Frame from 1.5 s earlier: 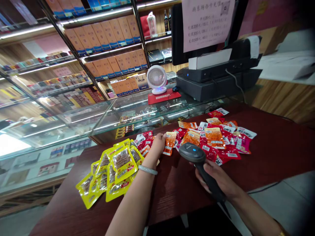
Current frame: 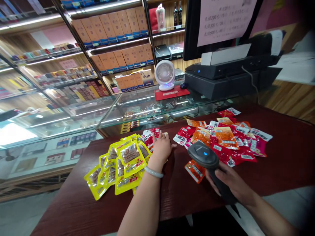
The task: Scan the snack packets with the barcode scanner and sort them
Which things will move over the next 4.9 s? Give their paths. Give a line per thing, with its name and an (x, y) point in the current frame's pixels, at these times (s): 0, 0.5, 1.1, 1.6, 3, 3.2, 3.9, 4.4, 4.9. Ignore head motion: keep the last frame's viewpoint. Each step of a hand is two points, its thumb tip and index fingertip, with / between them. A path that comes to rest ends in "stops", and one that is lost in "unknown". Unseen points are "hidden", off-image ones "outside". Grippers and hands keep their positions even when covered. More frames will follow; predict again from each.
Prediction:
black handheld barcode scanner: (211, 167) (205, 151) (197, 133) (192, 136) (192, 140) stops
orange snack packet: hidden (167, 140) (170, 139) (168, 129) (184, 153) stops
orange snack packet: (163, 163) (163, 163) (163, 163) (163, 163) (164, 162) (169, 155) (164, 140) (164, 140) (167, 140)
left hand: (176, 144)/(169, 134) (167, 143)/(164, 136) (171, 141)/(165, 132) (161, 131)/(160, 127) (166, 146)/(161, 142) (165, 138)/(162, 139) (153, 127)/(152, 133) (153, 128)/(152, 133) (157, 127)/(158, 133)
right hand: (213, 170)/(208, 174) (206, 150)/(200, 153) (195, 127)/(194, 136) (193, 133)/(191, 140) (193, 139)/(194, 145) stops

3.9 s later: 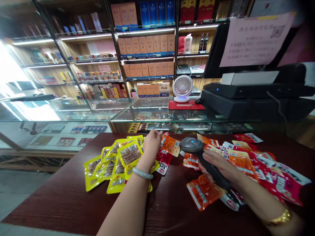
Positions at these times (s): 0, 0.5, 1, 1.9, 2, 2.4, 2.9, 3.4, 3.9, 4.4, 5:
black handheld barcode scanner: (201, 155) (200, 156) (201, 156) (200, 157) (200, 157) (200, 158) (202, 155) (204, 153) (208, 152) stops
orange snack packet: (170, 145) (170, 146) (173, 146) (190, 188) stops
red snack packet: (163, 162) (163, 162) (163, 162) (172, 146) (173, 146) (175, 148) (191, 158) (191, 158) (191, 158) (191, 158) hidden
red snack packet: (162, 137) (162, 137) (162, 137) (162, 137) (162, 137) (162, 137) (165, 138) (168, 133) (181, 149) (220, 187) (220, 187)
red snack packet: hidden hidden hidden hidden hidden hidden hidden (160, 152) (160, 152) (160, 152) (166, 141)
left hand: (161, 131)/(159, 137) (161, 132)/(158, 138) (166, 132)/(165, 139) (166, 137)/(165, 139) (169, 139)/(170, 141) (171, 141)/(172, 143) (169, 141)/(169, 138) (164, 138)/(160, 131) (168, 145)/(164, 140) (162, 148)/(166, 139) (164, 142)/(163, 137)
right hand: (201, 154)/(201, 162) (201, 153)/(202, 162) (201, 154)/(202, 161) (202, 155)/(199, 160) (202, 155)/(200, 161) (201, 156)/(198, 161) (205, 153)/(202, 162) (206, 149)/(202, 158) (210, 148)/(207, 159) (212, 150)/(206, 157) (209, 149)/(205, 158)

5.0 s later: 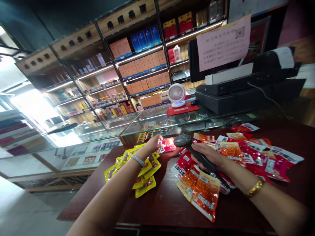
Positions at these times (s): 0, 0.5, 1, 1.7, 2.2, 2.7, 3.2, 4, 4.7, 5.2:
black handheld barcode scanner: (192, 148) (193, 146) (194, 149) (204, 146) (192, 154) (193, 148) (172, 157) (176, 156) (182, 146) (183, 145)
orange snack packet: (206, 195) (206, 195) (213, 185) (236, 178) hidden hidden hidden hidden hidden hidden
orange snack packet: (188, 182) (188, 182) (198, 174) hidden hidden hidden hidden hidden hidden hidden
red snack packet: (167, 145) (180, 155) (181, 152) (192, 144) hidden hidden hidden hidden hidden hidden
yellow snack packet: (136, 161) (136, 161) (136, 161) (136, 161) (136, 161) (136, 161) (139, 166) (145, 161) (153, 137) (158, 138)
left hand: (163, 146)/(162, 141) (179, 163)/(174, 148) (202, 186)/(190, 151) (220, 164)/(208, 144) (198, 156)/(201, 157) (147, 157)/(143, 151) (139, 163)/(130, 160) (145, 167)/(137, 166) (156, 146)/(152, 148) (162, 147)/(159, 147)
right hand: (191, 144)/(192, 153) (192, 143)/(195, 154) (193, 145)/(196, 157) (197, 136)/(201, 149) (194, 150)/(191, 159) (193, 146)/(192, 154) (170, 153)/(170, 160) (176, 153)/(175, 160) (181, 143)/(178, 150) (183, 141)/(179, 148)

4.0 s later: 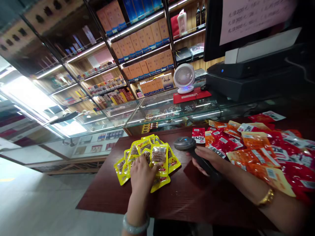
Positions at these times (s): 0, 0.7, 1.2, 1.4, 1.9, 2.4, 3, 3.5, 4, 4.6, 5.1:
black handheld barcode scanner: (194, 152) (201, 142) (202, 140) (202, 141) (201, 141) (196, 148) (195, 151) (195, 151) (195, 154) (190, 164) (195, 176)
yellow snack packet: (159, 159) (171, 134) (176, 135) (176, 135) (181, 142) stops
yellow snack packet: hidden (173, 163) (173, 163) (173, 163) (173, 163) (172, 158) (174, 153) (174, 152) (197, 136) stops
yellow snack packet: hidden (143, 165) (143, 165) (143, 165) (143, 165) (143, 165) (143, 165) (143, 165) (143, 165) (150, 168) (162, 166)
left hand: (157, 161)/(147, 159) (168, 140)/(163, 141) (173, 140)/(170, 140) (175, 139)/(170, 141) (168, 146)/(165, 139) (166, 148)/(161, 147) (167, 147)/(164, 144) (168, 146)/(165, 144) (170, 148)/(167, 138) (146, 170)/(141, 171) (160, 168)/(157, 167)
right hand: (194, 150)/(191, 156) (201, 139)/(195, 146) (203, 136)/(196, 143) (202, 137)/(195, 143) (201, 138)/(197, 144) (197, 145)/(194, 152) (196, 148)/(190, 154) (197, 148)/(192, 155) (198, 151)/(191, 159) (191, 161)/(191, 169) unknown

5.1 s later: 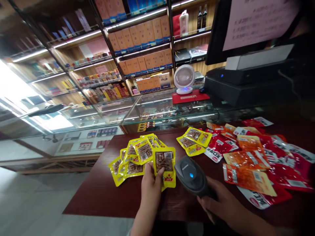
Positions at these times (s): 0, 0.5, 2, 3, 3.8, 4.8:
black handheld barcode scanner: (198, 176) (205, 191) (201, 189) (198, 185) (194, 191) (195, 189)
yellow snack packet: (164, 167) (176, 162) (212, 169) stops
yellow snack packet: (164, 177) (164, 177) (184, 154) (196, 159) stops
yellow snack packet: (144, 151) (144, 151) (144, 151) (148, 152) (167, 153) (191, 138)
left hand: (161, 168)/(157, 167) (173, 164)/(170, 162) (178, 165)/(174, 161) (142, 149)/(138, 141) (155, 151)/(150, 154) (151, 145)/(141, 145)

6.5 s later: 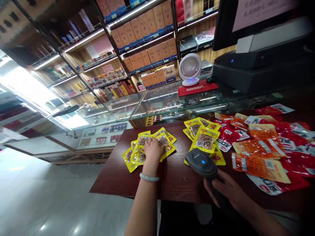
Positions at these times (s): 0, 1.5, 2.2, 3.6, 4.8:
black handheld barcode scanner: (207, 171) (207, 172) (208, 172) (200, 170) (177, 164)
yellow snack packet: (166, 150) (198, 141) stops
yellow snack packet: (164, 138) (164, 138) (174, 147) (178, 136) (168, 135)
yellow snack packet: (143, 140) (143, 140) (143, 140) (143, 140) (154, 147)
left hand: (166, 144)/(157, 139) (176, 134)/(174, 128) (168, 145)/(163, 142) (177, 141)/(172, 136) (143, 145)/(141, 146)
right hand: (209, 180)/(207, 182) (210, 180)/(206, 178) (212, 179)/(208, 184) (204, 180)/(200, 181) (180, 169)/(177, 170)

